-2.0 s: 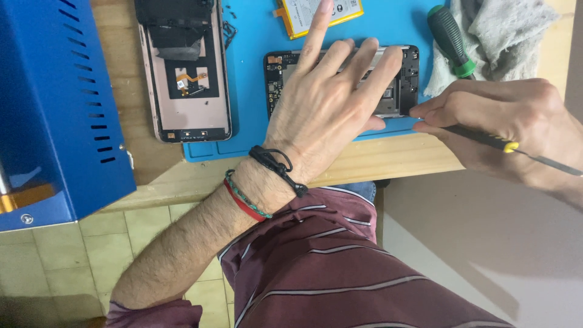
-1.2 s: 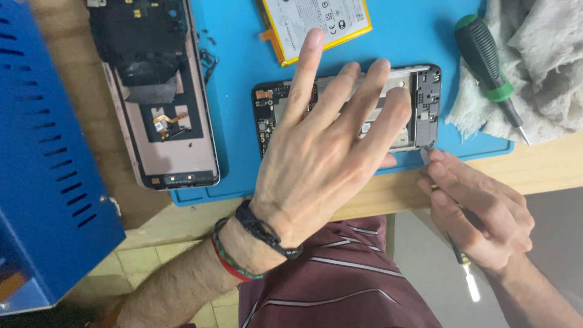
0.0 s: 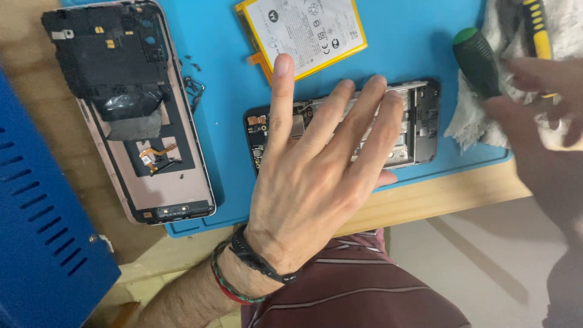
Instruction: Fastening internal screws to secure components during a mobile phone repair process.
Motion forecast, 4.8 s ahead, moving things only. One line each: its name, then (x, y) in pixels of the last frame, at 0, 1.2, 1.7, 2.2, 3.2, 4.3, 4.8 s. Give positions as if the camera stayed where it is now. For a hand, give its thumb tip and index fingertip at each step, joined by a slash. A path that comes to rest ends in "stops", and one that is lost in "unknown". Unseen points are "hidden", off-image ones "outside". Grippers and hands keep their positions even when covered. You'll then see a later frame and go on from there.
green-handled screwdriver: (485, 77) (529, 122) (533, 112) (535, 103) outside outside outside
left hand: (398, 164)/(392, 99) (388, 172)/(389, 101) (386, 168)/(388, 100) (384, 179)/(388, 111) (391, 180)/(391, 114) stops
right hand: (498, 102)/(516, 62) (532, 132)/(581, 45) unknown

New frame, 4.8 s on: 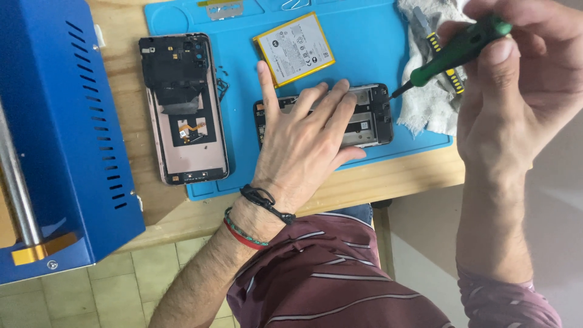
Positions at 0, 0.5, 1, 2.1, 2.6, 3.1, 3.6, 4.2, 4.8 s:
black and yellow pry tool: (444, 62) (444, 62) (444, 62) (444, 62) (444, 62) (444, 62) (445, 58) (446, 53) (459, 111)
green-handled screwdriver: (446, 60) (466, 63) (456, 60) (445, 67) (437, 71) (446, 76) (381, 37) (393, 58) (393, 58)
left hand: (362, 156)/(349, 95) (364, 157)/(351, 96) (363, 156)/(351, 93) (363, 157)/(349, 94) (377, 139)/(358, 91) (273, 125)/(258, 138) (196, 140)/(187, 132) (359, 136)/(358, 98) (373, 126)/(366, 88)
right hand: (502, 39)/(509, 15) (464, 58)/(507, 32) (508, 50)/(495, 21) (476, 48)/(517, 6) (509, 36)/(502, 18) (481, 48)/(459, 47) (372, 48)/(401, 33) (441, 40)/(460, 31) (451, 79)/(440, 68)

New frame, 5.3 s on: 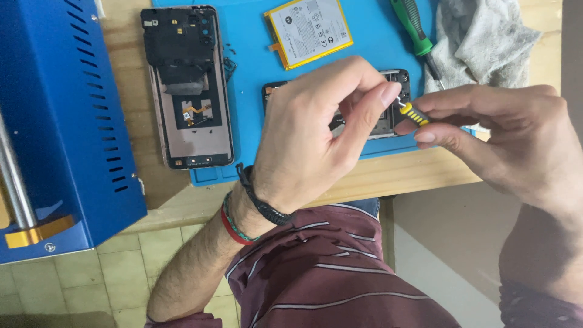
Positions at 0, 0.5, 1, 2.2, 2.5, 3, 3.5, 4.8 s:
black and yellow pry tool: (437, 123) (496, 100) (467, 120) (471, 155) (460, 142) (468, 155) (422, 175) (477, 91)
left hand: (394, 91)/(378, 114) (375, 127)/(362, 78) (381, 149)/(371, 64) (372, 116)/(365, 73) (372, 128)/(362, 77) (380, 148)/(362, 71) (382, 146)/(370, 67) (391, 63)/(383, 85)
right hand: (420, 140)/(415, 109) (499, 109)/(478, 114) (438, 133)/(434, 143) (434, 165)/(417, 150) (428, 154)/(416, 146) (442, 158)/(414, 150) (415, 170)/(424, 179) (494, 104)/(473, 103)

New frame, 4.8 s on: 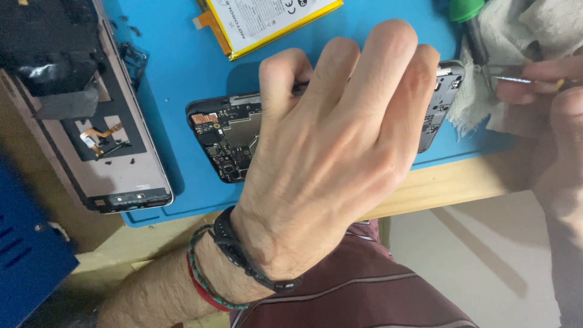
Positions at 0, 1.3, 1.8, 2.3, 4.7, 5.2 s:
black and yellow pry tool: (560, 86) (563, 88) (546, 96) (540, 100) hidden hidden
left hand: (419, 49)/(400, 93) (411, 56)/(409, 86) (410, 51)/(402, 86) (391, 66)/(404, 72) (364, 152)/(422, 91) (399, 175)/(429, 88)
right hand: (573, 91)/(530, 74) outside/(541, 73) (539, 98)/(504, 82) (532, 88)/(513, 80) unknown

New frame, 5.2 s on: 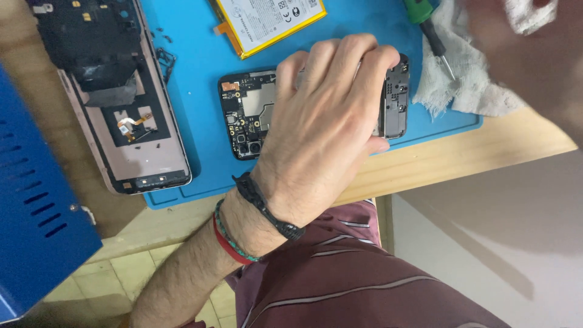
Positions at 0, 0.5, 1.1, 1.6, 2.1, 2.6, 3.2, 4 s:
green-handled screwdriver: (424, 20) (450, 37) (511, 75) (517, 102) (539, 118) (557, 152) (554, 165) (557, 152)
opened phone chassis with circuit board: (313, 106) (309, 104) (317, 100) (315, 102) (316, 103) (317, 97) (322, 94) (319, 101)
left hand: (377, 152)/(384, 65) (374, 144)/(386, 60) (379, 144)/(391, 54) (381, 147)/(387, 57) (385, 143)/(388, 60) (382, 136)/(382, 59) (395, 137)/(389, 36) (393, 138)/(386, 42)

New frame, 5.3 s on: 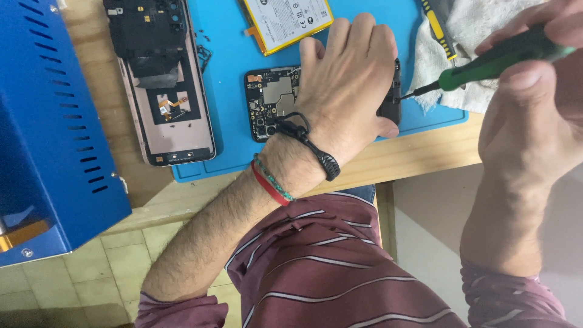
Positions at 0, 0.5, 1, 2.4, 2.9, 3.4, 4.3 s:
green-handled screwdriver: (483, 68) (477, 67) (480, 59) (500, 51) (509, 65) (516, 76) (462, 23)
left hand: (388, 141)/(375, 65) (388, 141)/(375, 64) (389, 139)/(374, 63) (419, 123)/(392, 75) (209, 118)/(187, 143) (294, 128)/(265, 95) (398, 139)/(384, 61)
right hand: (532, 70)/(543, 21) (540, 65)/(522, 6) (538, 68)/outside (560, 27)/outside unknown

